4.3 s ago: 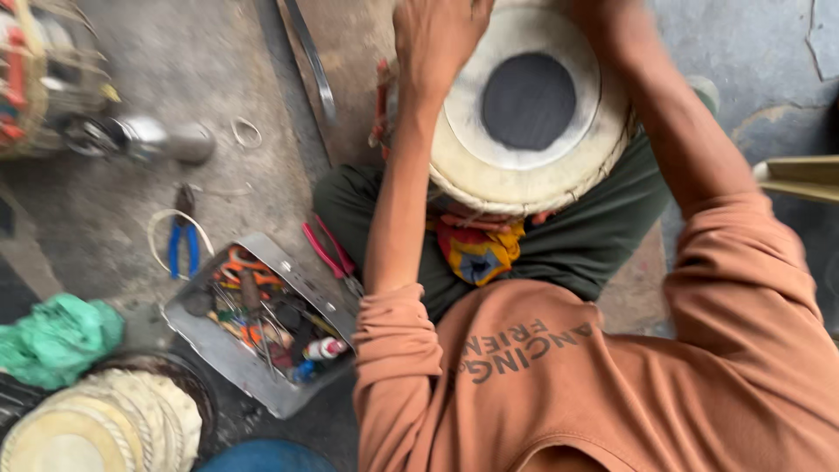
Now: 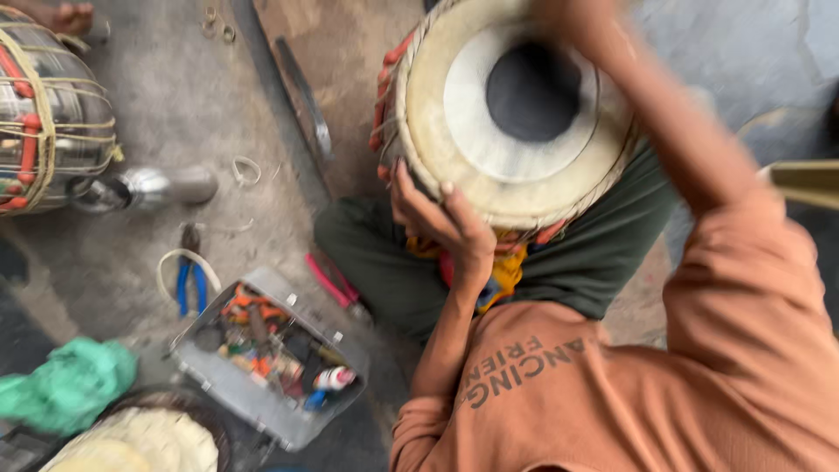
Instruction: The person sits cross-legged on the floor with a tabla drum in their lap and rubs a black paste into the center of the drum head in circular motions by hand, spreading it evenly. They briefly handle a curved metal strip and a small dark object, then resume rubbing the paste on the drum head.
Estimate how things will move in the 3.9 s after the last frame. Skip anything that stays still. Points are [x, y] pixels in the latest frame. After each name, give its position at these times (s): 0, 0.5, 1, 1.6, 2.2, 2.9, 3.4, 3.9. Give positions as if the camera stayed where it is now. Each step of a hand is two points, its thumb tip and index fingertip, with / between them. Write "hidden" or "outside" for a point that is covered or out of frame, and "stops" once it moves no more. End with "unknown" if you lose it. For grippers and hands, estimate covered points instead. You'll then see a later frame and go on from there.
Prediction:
tabla drum with black center: [519, 111] [528, 94] [524, 107] [526, 102] [518, 112] [519, 111] [529, 95] [516, 112]
small dark polishing stone: hidden [488, 202] [538, 134] [608, 38] hidden hidden [455, 117] hidden
left hand: [450, 183]/[402, 158] [468, 182]/[408, 155] [452, 175]/[405, 151] [454, 172]/[405, 147] [452, 176]/[404, 150] [449, 177]/[403, 151] [457, 176]/[410, 149] [456, 197]/[407, 174]
right hand: [515, 20]/[525, 14] [507, 133]/[513, 123] [571, 33]/[577, 29] [575, 28]/[581, 25] [553, 55]/[557, 51] [538, 30]/[542, 26] [486, 64]/[488, 58] unknown

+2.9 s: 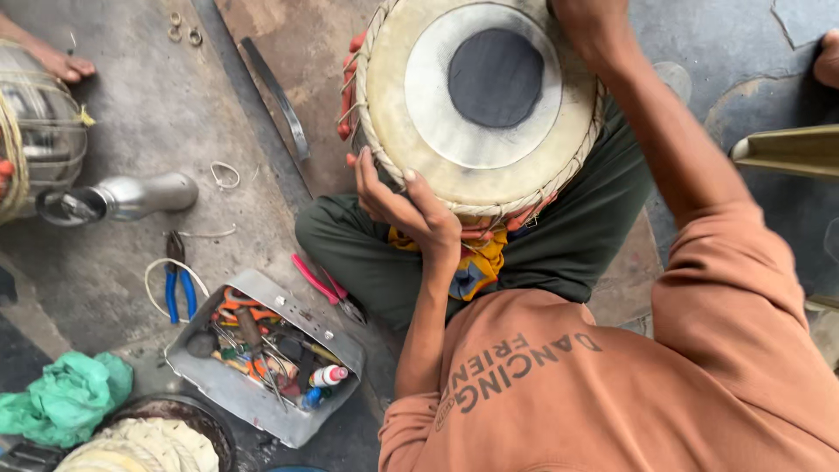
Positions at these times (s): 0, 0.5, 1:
tabla drum with black center: [481, 94] [490, 78] [480, 96]
left hand: [417, 166]/[370, 143] [425, 165]/[376, 141] [427, 186]/[377, 167]
right hand: [500, 12]/[504, 8] [450, 50]/[452, 44] unknown

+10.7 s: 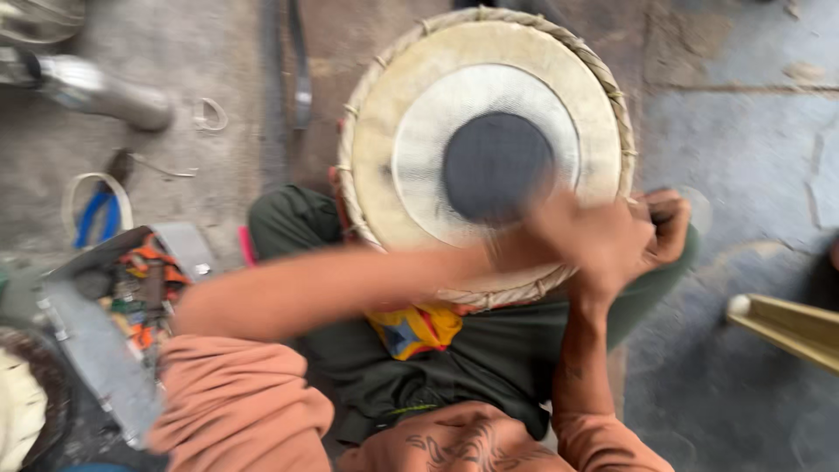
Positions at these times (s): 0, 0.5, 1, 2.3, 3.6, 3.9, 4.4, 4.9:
tabla drum with black center: hidden hidden [483, 163] [479, 162] [480, 161] [498, 152] [521, 133] [505, 141]
small dark polishing stone: hidden [614, 226] [618, 227] [611, 333] [552, 128] [508, 170] [449, 227] hidden
right hand: [628, 216]/[634, 224] [625, 226]/[626, 233] [626, 226]/[628, 228] [644, 314]/[694, 331] [534, 119]/[539, 70] [558, 119]/[543, 93] [486, 154]/[468, 129] [538, 126]/[527, 100]

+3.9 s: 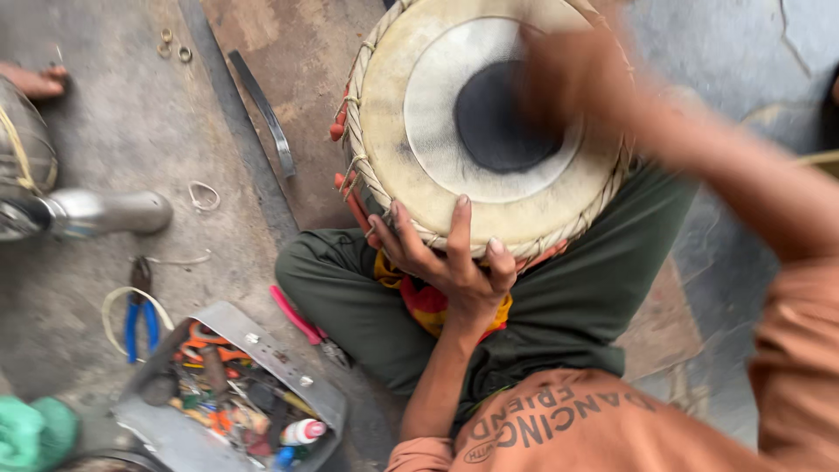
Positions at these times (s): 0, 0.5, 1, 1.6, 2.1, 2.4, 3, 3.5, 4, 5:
tabla drum with black center: [490, 121] [506, 94] [495, 108] [497, 103] [491, 118] [493, 118] [488, 119] [477, 135] [472, 134] [484, 122]
small dark polishing stone: [507, 134] [470, 210] hidden hidden hidden hidden outside hidden hidden hidden
left hand: [490, 240]/[458, 201] [498, 224]/[461, 188] [514, 230]/[451, 193] [491, 231]/[445, 198] [487, 241]/[439, 203] [483, 240]/[431, 200] [484, 250]/[412, 226] [466, 256]/[397, 234] [412, 256]/[361, 215] [462, 231]/[437, 196]
right hand: [533, 68]/[510, 50] [478, 128]/[453, 111] [518, 83]/[497, 62] [492, 119]/[473, 98] [513, 43]/[500, 22] [514, 40]/[500, 19] [501, 46]/[488, 22] [464, 125]/[448, 103] [454, 192]/[434, 169] [472, 118]/[459, 94]

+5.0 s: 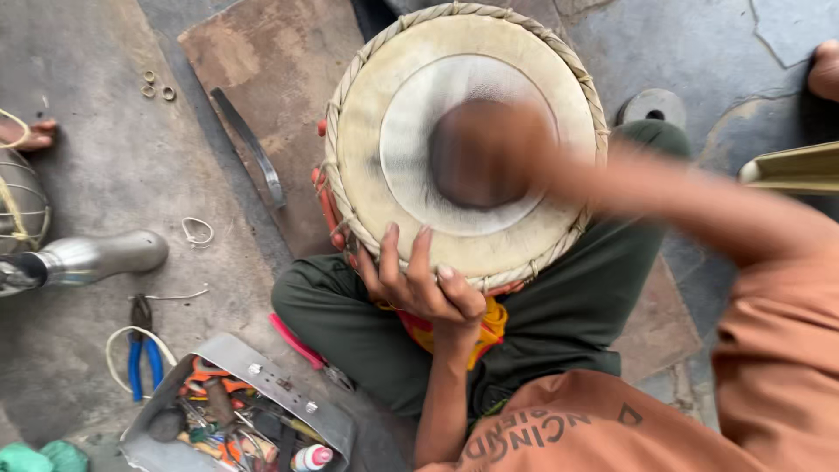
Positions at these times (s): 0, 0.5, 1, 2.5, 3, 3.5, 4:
tabla drum with black center: [464, 149] [478, 118] [473, 138] [471, 122] [474, 127] [480, 110] [448, 158]
small dark polishing stone: hidden [446, 239] hidden hidden hidden hidden [481, 50]
left hand: [451, 257]/[425, 224] [472, 259]/[387, 239] [464, 236]/[386, 220] [479, 234]/[384, 243] [490, 231]/[383, 240] [478, 239]/[373, 262] [413, 263]/[303, 265]
right hand: [452, 146]/[438, 122] [432, 221]/[412, 194] [469, 39]/[469, 19] [420, 58]/[420, 32] [427, 30]/[433, 7] [391, 192]/[377, 158] [449, 29]/[456, 5]

